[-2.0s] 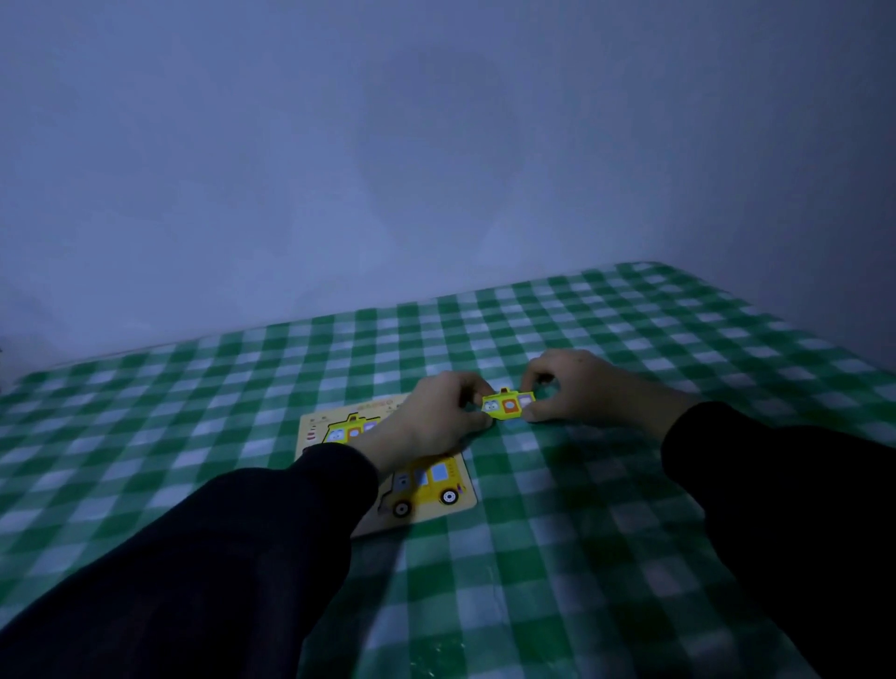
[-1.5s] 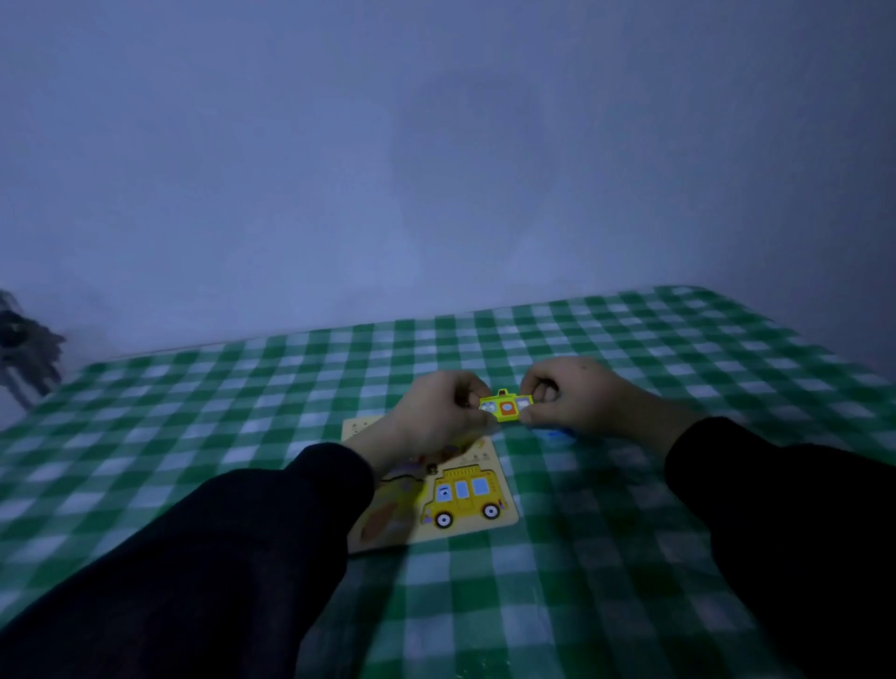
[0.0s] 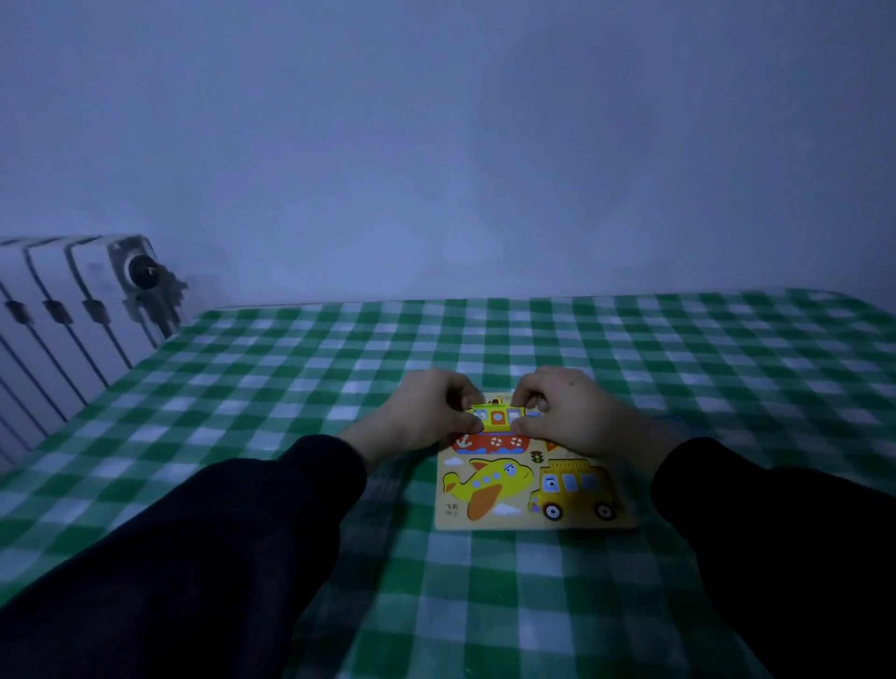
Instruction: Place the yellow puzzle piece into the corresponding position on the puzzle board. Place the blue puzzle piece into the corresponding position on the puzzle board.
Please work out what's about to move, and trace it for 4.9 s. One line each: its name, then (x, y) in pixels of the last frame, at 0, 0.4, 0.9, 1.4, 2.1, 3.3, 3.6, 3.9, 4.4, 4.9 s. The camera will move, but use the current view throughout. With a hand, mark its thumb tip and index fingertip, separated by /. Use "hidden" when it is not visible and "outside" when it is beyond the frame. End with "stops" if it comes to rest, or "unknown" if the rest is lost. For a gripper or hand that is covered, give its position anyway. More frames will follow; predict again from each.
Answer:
blue puzzle piece: hidden hidden hidden hidden (679, 430) (606, 403) (562, 395) (526, 396) (480, 421) (468, 434)
left hand: (481, 425)/(476, 403) (476, 425)/(470, 409) (495, 412)/(471, 389) (560, 401)/(546, 387) (672, 441)/(642, 410) (621, 423)/(591, 401) (573, 415)/(548, 392) (538, 416)/(515, 389) (482, 436)/(469, 412) (469, 451)/(457, 430)
right hand: (509, 423)/(517, 405) (504, 423)/(509, 404) (510, 406)/(521, 383) (604, 404)/(612, 387) (692, 445)/(682, 408) (619, 418)/(622, 392) (575, 411)/(576, 383) (539, 403)/(539, 381) (492, 430)/(497, 415) (478, 444)/(485, 428)

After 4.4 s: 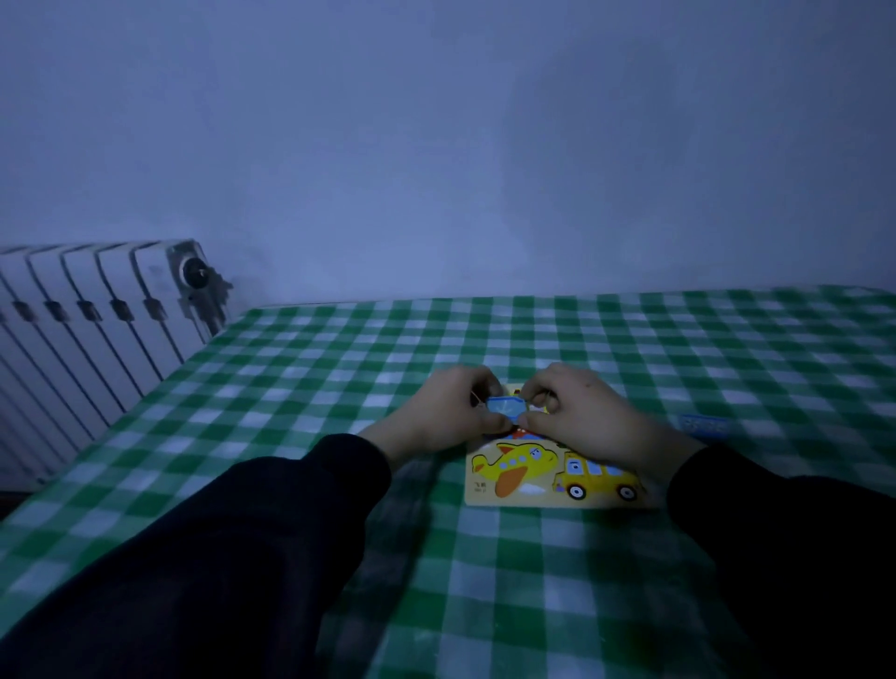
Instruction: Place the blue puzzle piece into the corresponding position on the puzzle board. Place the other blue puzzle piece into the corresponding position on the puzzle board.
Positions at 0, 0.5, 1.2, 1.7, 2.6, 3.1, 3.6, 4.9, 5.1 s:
blue puzzle piece: (507, 407) (495, 420) (495, 419) (493, 418) (491, 416) (491, 416) (491, 416) hidden hidden
blue patterned puzzle piece: (704, 426) (704, 426) (704, 426) (704, 426) (699, 423) (699, 424) (680, 417) (536, 415) (528, 419)
left hand: (509, 422)/(497, 400) (497, 436)/(485, 417) (496, 430)/(485, 404) (543, 406)/(535, 378) (688, 426)/(670, 391) (696, 435)/(683, 405) (672, 425)/(659, 398) (526, 423)/(519, 406) (521, 429)/(512, 405)
right hand: (518, 416)/(523, 402) (505, 429)/(512, 414) (503, 432)/(506, 408) (602, 397)/(586, 392) (700, 428)/(707, 402) (709, 440)/(712, 416) (687, 432)/(690, 405) (541, 423)/(539, 402) (534, 424)/(532, 402)

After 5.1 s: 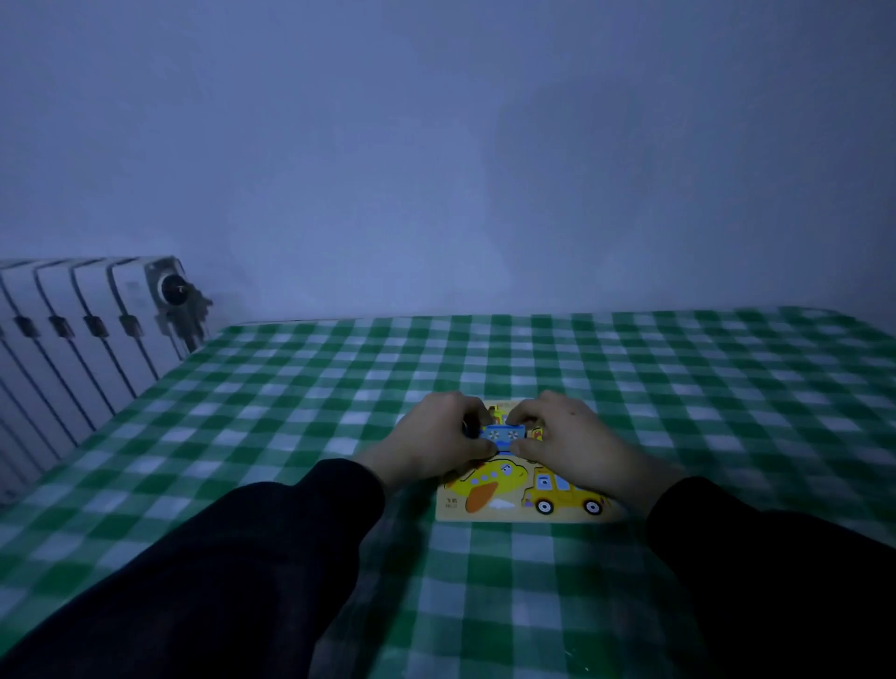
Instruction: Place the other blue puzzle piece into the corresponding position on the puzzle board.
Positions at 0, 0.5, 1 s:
right hand: (508, 440)/(506, 419) (505, 443)/(504, 420) (508, 420)/(511, 419)

